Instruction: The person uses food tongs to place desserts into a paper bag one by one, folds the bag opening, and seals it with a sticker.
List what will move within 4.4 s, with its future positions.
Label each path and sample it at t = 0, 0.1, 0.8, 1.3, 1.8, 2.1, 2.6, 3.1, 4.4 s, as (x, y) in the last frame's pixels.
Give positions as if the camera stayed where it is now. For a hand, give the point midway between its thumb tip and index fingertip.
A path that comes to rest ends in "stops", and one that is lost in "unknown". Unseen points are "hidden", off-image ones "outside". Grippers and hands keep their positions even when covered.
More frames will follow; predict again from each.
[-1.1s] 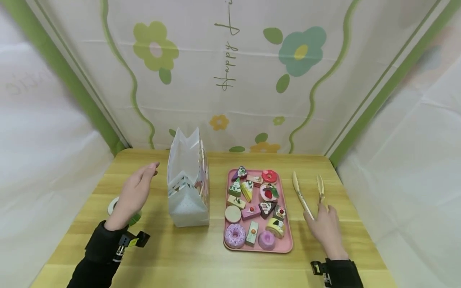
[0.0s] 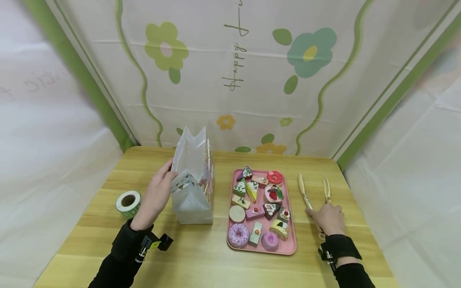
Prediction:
cream food tongs: (316, 198) (317, 197) (319, 198) (319, 196) (313, 200) (311, 207) (314, 218) (313, 224) (311, 225)
right hand: (317, 216) (316, 216) (323, 211) (323, 210) (316, 217) (315, 223) (321, 233) (320, 238) (319, 236)

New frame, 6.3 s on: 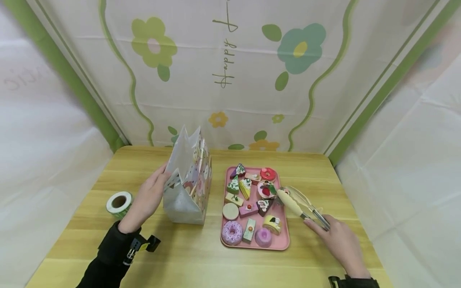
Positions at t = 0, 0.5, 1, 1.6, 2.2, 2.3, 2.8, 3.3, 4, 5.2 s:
cream food tongs: (305, 210) (304, 201) (271, 167) (213, 150) (209, 154) (209, 154) (207, 154) (223, 153) (283, 193) (301, 232)
small chocolate cake with red cherry: (283, 192) (281, 181) (246, 151) (183, 135) (182, 144) (182, 144) hidden hidden hidden hidden
right hand: (315, 221) (311, 211) (279, 187) (224, 165) (222, 170) (221, 170) (219, 169) (232, 163) (288, 210) (310, 249)

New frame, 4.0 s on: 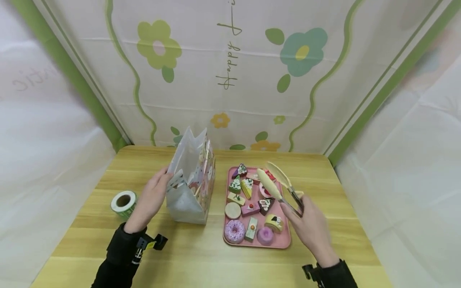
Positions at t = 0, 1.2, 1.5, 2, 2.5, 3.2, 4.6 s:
cream food tongs: (285, 193) (302, 230) (300, 233) (297, 234) (292, 232) (298, 227) (290, 206)
yellow roll cake: (274, 222) (274, 222) (274, 222) (274, 222) (274, 219) (278, 213) (269, 190)
right hand: (289, 209) (311, 247) (309, 243) (305, 243) (299, 242) (306, 243) (296, 221)

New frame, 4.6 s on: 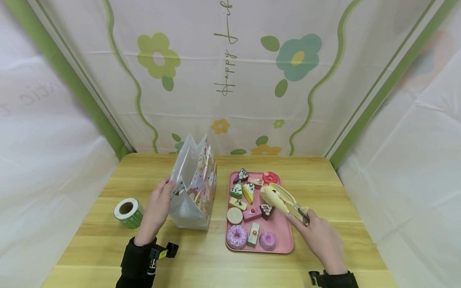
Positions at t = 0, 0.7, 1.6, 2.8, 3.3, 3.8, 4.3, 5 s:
cream food tongs: (292, 209) (256, 172) (212, 166) (226, 171) (257, 202) (265, 219) (287, 233) (291, 243)
yellow roll cake: (270, 193) (230, 159) (191, 156) hidden hidden hidden hidden hidden
right hand: (298, 223) (260, 185) (219, 179) (231, 183) (260, 214) (270, 232) (294, 246) (299, 256)

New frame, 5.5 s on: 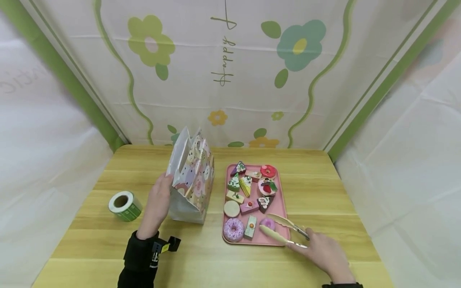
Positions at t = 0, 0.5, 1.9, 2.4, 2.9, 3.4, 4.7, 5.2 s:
cream food tongs: (290, 234) (291, 234) (290, 234) (287, 232) (277, 196) (223, 155) (207, 157) (217, 154)
round pink jelly dessert: (267, 226) (270, 222) (270, 222) (265, 218) (254, 179) (194, 141) hidden hidden
right hand: (298, 246) (298, 248) (297, 248) (294, 245) (282, 210) (230, 169) (215, 170) (224, 166)

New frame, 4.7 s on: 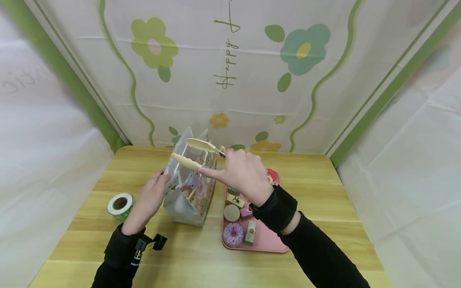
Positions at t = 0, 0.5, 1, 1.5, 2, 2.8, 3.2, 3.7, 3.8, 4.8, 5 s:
cream food tongs: (208, 159) (218, 157) (253, 193) (269, 214) (274, 233) (274, 240) (274, 241) (273, 241) (273, 241) (279, 231) (279, 230)
pale green rectangular cake with orange topping: (250, 232) (250, 232) (250, 232) (250, 232) (250, 232) (259, 226) (259, 225) (259, 226) (259, 226) (267, 213) (267, 212)
right hand: (216, 173) (225, 169) (258, 205) (275, 222) (280, 248) (280, 257) (278, 259) (277, 258) (278, 258) (283, 245) (283, 246)

